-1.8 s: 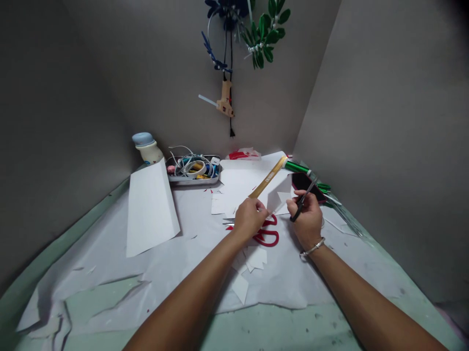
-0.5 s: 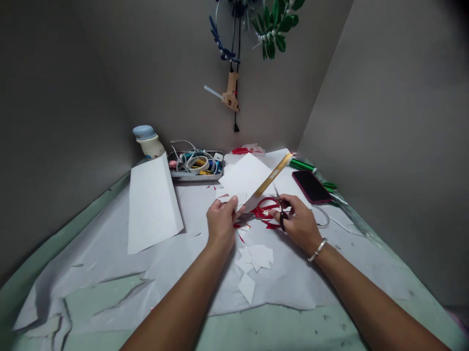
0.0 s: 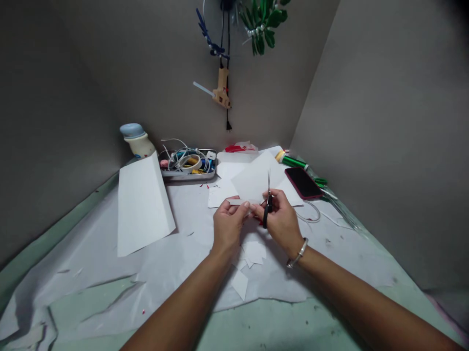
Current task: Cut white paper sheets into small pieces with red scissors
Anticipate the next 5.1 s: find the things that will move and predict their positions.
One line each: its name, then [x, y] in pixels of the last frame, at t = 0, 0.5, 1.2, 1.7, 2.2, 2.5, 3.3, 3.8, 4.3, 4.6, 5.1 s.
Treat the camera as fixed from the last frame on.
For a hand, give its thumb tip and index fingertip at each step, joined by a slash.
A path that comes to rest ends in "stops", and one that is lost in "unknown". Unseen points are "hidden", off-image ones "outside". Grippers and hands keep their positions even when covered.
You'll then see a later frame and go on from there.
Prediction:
black-handled scissors: [267, 200] [276, 201] [273, 205] [283, 201] [275, 203] stops
left hand: [249, 203]/[242, 200] [254, 207]/[244, 200] [255, 213]/[246, 209] [253, 208]/[244, 204] [255, 209]/[243, 207] [254, 209]/[249, 204] [257, 212]/[252, 206] [256, 210]/[251, 208] [256, 210]/[251, 209] [256, 210]/[250, 209] [250, 205]/[247, 210]
right hand: [255, 207]/[264, 196] [261, 204]/[270, 196] [260, 206]/[268, 196] [266, 204]/[278, 195] [259, 206]/[267, 197] [259, 207]/[267, 197] [261, 207]/[267, 197] [261, 208]/[266, 198] stops

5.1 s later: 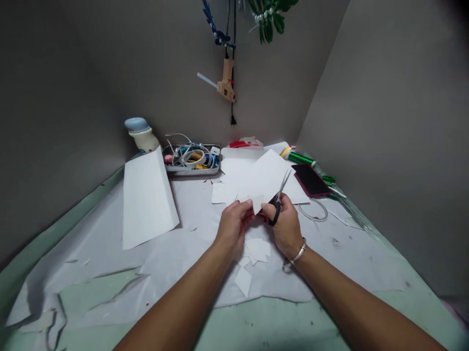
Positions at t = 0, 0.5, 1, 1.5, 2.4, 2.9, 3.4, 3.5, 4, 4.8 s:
black-handled scissors: [278, 200] [280, 200] [278, 200] [280, 200] [278, 201] [259, 213] [254, 215] stops
white paper sheet: [265, 176] [264, 175] [266, 174] [266, 173] [265, 171] [241, 161] [243, 162] [244, 162] stops
small white paper piece: [257, 204] [253, 204] [254, 204] [255, 205] [255, 206] [240, 198] stops
left hand: [254, 202]/[251, 207] [256, 202]/[252, 206] [257, 202]/[250, 209] [248, 197]/[252, 197] [260, 202]/[254, 207] [241, 190]/[238, 193] [242, 191]/[239, 198] [242, 191]/[241, 197] [244, 192]/[241, 197] [243, 192]/[234, 191]
right hand: [263, 205]/[268, 197] [264, 204]/[269, 199] [262, 206]/[266, 202] [264, 206]/[268, 198] [262, 208]/[266, 197] [247, 221]/[246, 210] [245, 224]/[242, 217] [244, 223]/[242, 217] [243, 225]/[242, 218] [243, 225]/[245, 222]

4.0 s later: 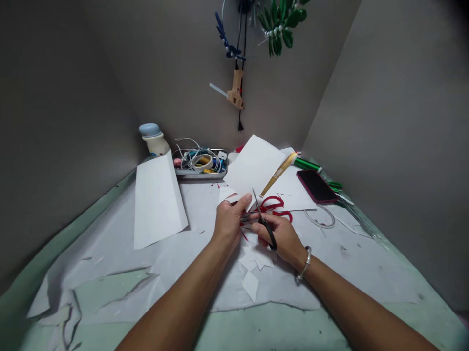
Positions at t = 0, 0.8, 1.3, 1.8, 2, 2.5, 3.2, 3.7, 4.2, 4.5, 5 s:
black-handled scissors: [262, 219] [262, 218] [262, 218] [272, 211] [285, 219] [302, 223] [300, 223] [295, 224] [293, 223] [292, 208] [279, 207]
white paper sheet: [254, 169] [254, 170] [254, 168] [253, 173] [264, 173] [284, 190] [288, 192] [290, 194] [279, 213] [273, 224] [273, 224]
small white paper piece: [250, 203] [249, 203] [249, 202] [248, 203] [251, 203] [259, 210] [260, 212] [261, 214] [260, 210] stops
left hand: [252, 196]/[249, 200] [251, 196]/[242, 195] [251, 196]/[243, 194] [247, 196]/[244, 194] [252, 199]/[249, 194] [266, 211]/[264, 205] [268, 215]/[269, 207] [270, 219]/[270, 207] unknown
right hand: [251, 228]/[250, 222] [250, 228]/[252, 225] [250, 227]/[252, 225] [264, 221]/[263, 226] [278, 233]/[278, 235] [300, 240]/[291, 237] [301, 242]/[296, 240] [294, 242]/[291, 240] [292, 242]/[291, 241] [285, 221]/[282, 218] [277, 223]/[269, 211]

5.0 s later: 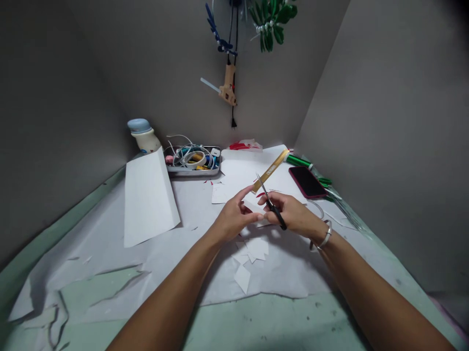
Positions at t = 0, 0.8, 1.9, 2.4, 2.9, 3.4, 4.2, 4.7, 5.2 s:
black-handled scissors: [270, 203] [274, 198] [275, 196] [276, 196] [276, 197] [276, 198] [264, 211] stops
small white paper piece: [254, 205] [255, 200] [257, 197] [258, 197] [257, 198] [257, 197] [247, 196] stops
left hand: [263, 217]/[254, 187] [261, 209]/[258, 206] [260, 207]/[257, 209] [260, 206]/[257, 209] [260, 207]/[258, 207] [260, 206]/[260, 204] [246, 195]/[241, 201] stops
right hand: [268, 219]/[261, 207] [263, 207]/[263, 196] [264, 204]/[266, 195] [264, 205]/[265, 195] [264, 205]/[266, 195] [262, 205]/[265, 196] [256, 219]/[253, 216] [255, 219]/[253, 219] [255, 220]/[254, 220]

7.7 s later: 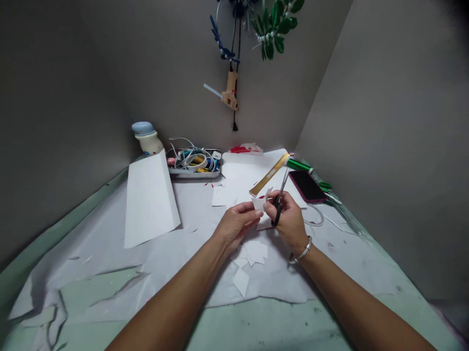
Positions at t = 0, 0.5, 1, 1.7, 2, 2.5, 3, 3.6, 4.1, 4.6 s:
black-handled scissors: [279, 200] [278, 201] [278, 214] [282, 217] [280, 217] stops
small white paper piece: [259, 204] [257, 204] [244, 197] [252, 200] [253, 201] [253, 203] [254, 203] [254, 203] stops
left hand: [264, 213]/[261, 205] [260, 209]/[257, 209] [247, 200]/[243, 200] [254, 206]/[251, 209] [256, 208]/[253, 210] [257, 210]/[252, 212] [257, 209]/[253, 212] [257, 210]/[253, 212] [256, 209]/[252, 213] [257, 211]/[253, 216]
right hand: [265, 204]/[270, 198] [264, 206]/[268, 200] [270, 229]/[269, 222] [277, 232]/[272, 227] [273, 232]/[270, 225] stops

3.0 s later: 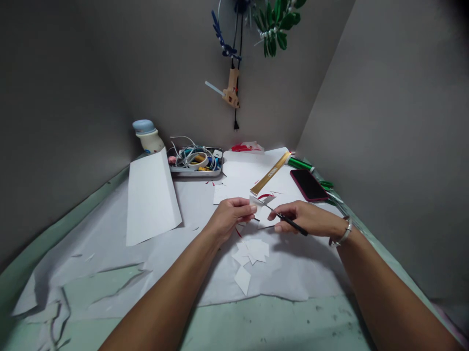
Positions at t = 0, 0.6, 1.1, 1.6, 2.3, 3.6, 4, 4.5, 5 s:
black-handled scissors: [282, 216] [282, 217] [281, 216] [280, 216] [281, 204] [277, 199] [279, 199] [291, 211] [288, 217]
small white paper piece: [256, 201] [256, 201] [256, 202] [256, 205] [259, 208] [261, 206] [260, 207] [256, 208] [258, 212]
left hand: [259, 208]/[254, 211] [259, 208]/[255, 210] [258, 208]/[254, 211] [259, 210]/[254, 214] [261, 213]/[254, 214] [267, 211]/[263, 210] [266, 211]/[261, 212] [259, 212]/[255, 213] [261, 217]/[258, 217]
right hand: [276, 230]/[271, 224] [276, 231]/[271, 225] [275, 231]/[273, 226] [274, 231]/[272, 226] [271, 217]/[270, 210] [266, 208]/[267, 198] [266, 205]/[268, 195] [288, 230]/[284, 215] [287, 232]/[280, 222]

